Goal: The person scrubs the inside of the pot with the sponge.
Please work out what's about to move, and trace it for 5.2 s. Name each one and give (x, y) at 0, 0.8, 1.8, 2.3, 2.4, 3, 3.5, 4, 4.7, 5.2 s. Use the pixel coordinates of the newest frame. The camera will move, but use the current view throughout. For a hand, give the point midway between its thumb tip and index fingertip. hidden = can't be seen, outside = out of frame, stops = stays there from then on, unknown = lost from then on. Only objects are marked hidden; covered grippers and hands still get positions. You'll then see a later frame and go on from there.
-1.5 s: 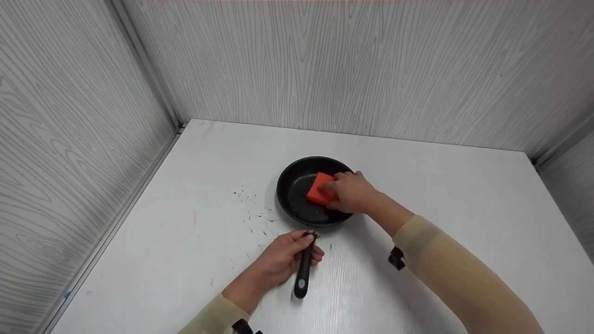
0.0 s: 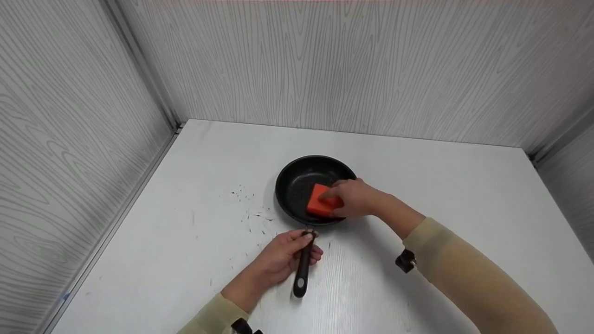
orange sponge: (322, 200) (317, 205) (308, 205) (304, 203) (303, 202) (299, 197) (297, 193) (298, 189) (303, 183) (310, 181)
right hand: (322, 202) (316, 207) (308, 208) (302, 204) (301, 204) (296, 200) (294, 195) (294, 191) (300, 185) (306, 183)

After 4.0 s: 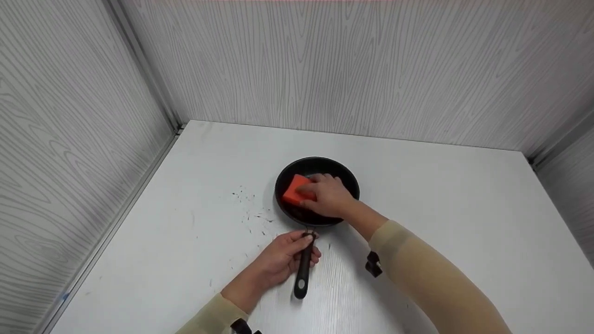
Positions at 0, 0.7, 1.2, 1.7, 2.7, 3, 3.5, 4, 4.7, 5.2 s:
orange sponge: (298, 190) (303, 184) (310, 182) (315, 183) (321, 186) (323, 190) (322, 193) (341, 180) (380, 182) (387, 191)
right hand: (294, 192) (300, 187) (306, 184) (311, 184) (318, 188) (320, 192) (321, 192) (340, 181) (379, 184) (386, 194)

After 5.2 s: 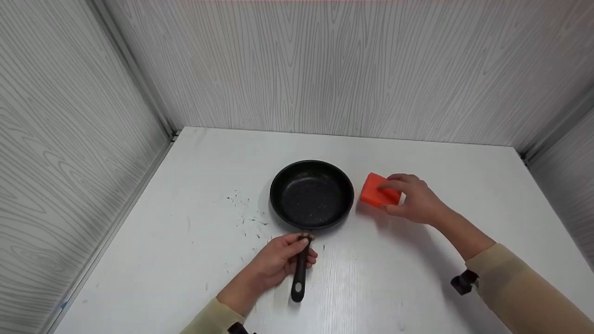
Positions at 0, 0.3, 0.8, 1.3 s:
orange sponge: (379, 190) (380, 195) (379, 202) (378, 204)

